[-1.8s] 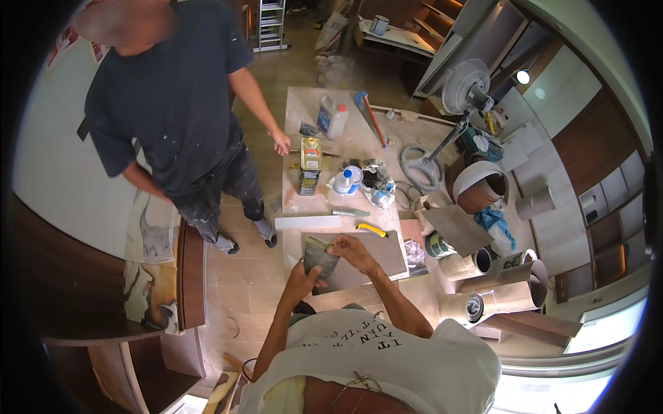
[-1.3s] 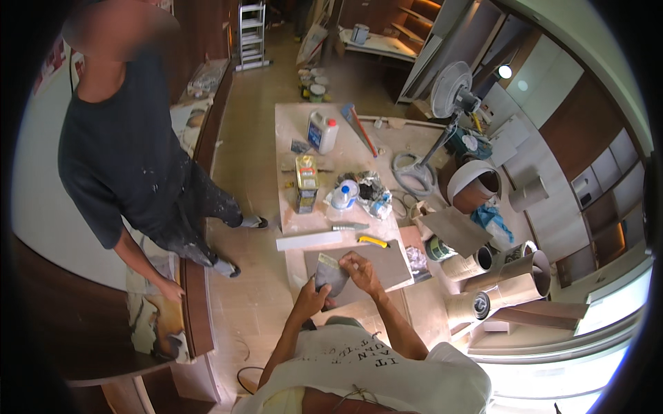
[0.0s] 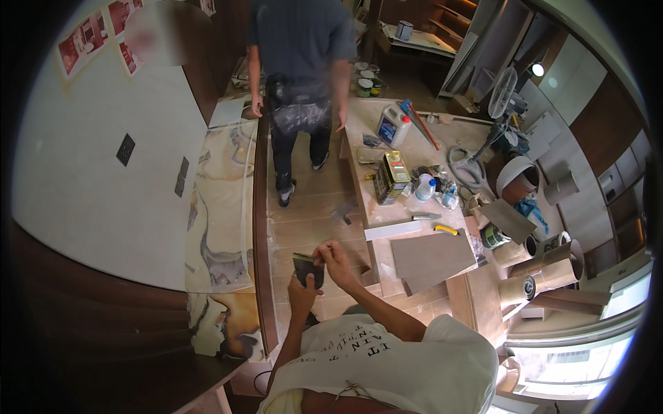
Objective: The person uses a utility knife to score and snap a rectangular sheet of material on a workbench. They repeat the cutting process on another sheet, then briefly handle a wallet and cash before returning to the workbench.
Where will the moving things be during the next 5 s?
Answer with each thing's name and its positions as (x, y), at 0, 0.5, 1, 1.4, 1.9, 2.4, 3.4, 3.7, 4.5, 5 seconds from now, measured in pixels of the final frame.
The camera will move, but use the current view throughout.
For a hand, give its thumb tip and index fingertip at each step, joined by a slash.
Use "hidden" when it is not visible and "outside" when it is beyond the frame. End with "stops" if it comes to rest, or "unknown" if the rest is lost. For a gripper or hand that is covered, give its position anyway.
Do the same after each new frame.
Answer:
dark flat glue scraper: (308, 270) (295, 221) (301, 150) (308, 132) (305, 72) (311, 58) (317, 48) (307, 37) (317, 23) (332, 21)
left hand: (312, 274)/(310, 272) (294, 224)/(293, 224) (302, 153)/(300, 160) (305, 135)/(303, 138) (301, 71)/(303, 75) (310, 58)/(311, 61) (315, 47)/(315, 51) (305, 37)/(306, 40) (316, 23)/(316, 26) (329, 21)/(330, 24)
right hand: (323, 247)/(322, 252) (315, 203)/(311, 204) (315, 135)/(313, 140) (322, 122)/(320, 125) (318, 67)/(320, 71) (317, 53)/(318, 58) (320, 45)/(322, 49) (311, 34)/(312, 37) (321, 20)/(321, 23) (335, 18)/(336, 21)

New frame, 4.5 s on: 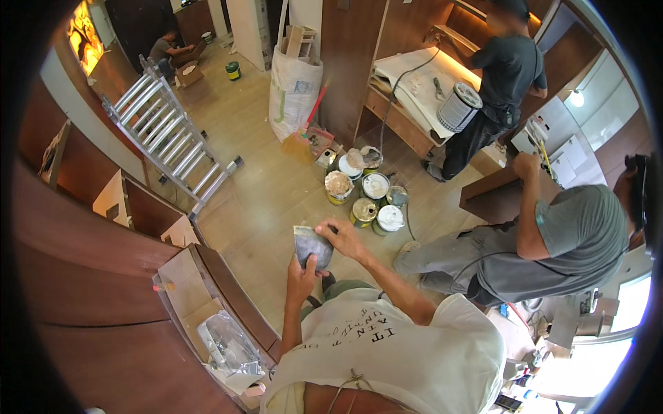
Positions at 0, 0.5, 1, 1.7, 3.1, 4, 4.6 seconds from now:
dark flat glue scraper: (312, 247) (330, 182) (324, 138) (328, 142) (427, 351) outside outside
left hand: (313, 255)/(313, 253) (326, 188)/(328, 190) (318, 144)/(326, 142) (320, 143)/(327, 145) (419, 346)/(419, 347) outside outside
right hand: (316, 230)/(319, 232) (337, 168)/(342, 171) (339, 128)/(339, 135) (338, 136)/(343, 140) (437, 368)/(432, 366) outside outside

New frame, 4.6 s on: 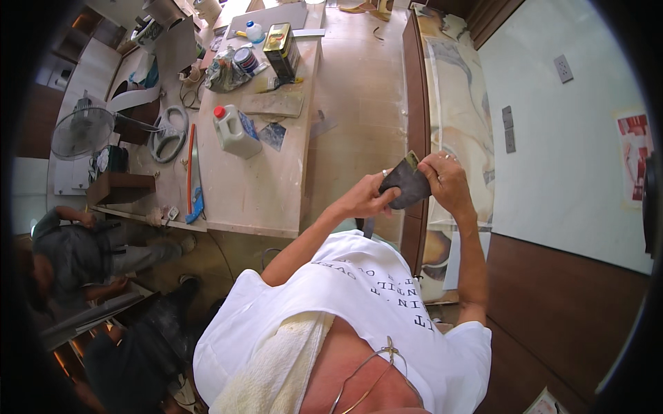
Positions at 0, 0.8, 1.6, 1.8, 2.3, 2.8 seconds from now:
dark flat glue scraper: (406, 182) (399, 25) outside outside outside outside
left hand: (397, 194)/(401, 182) (398, 29)/(397, 30) outside outside outside outside
right hand: (420, 166)/(426, 167) (414, 15)/(412, 19) outside outside outside outside

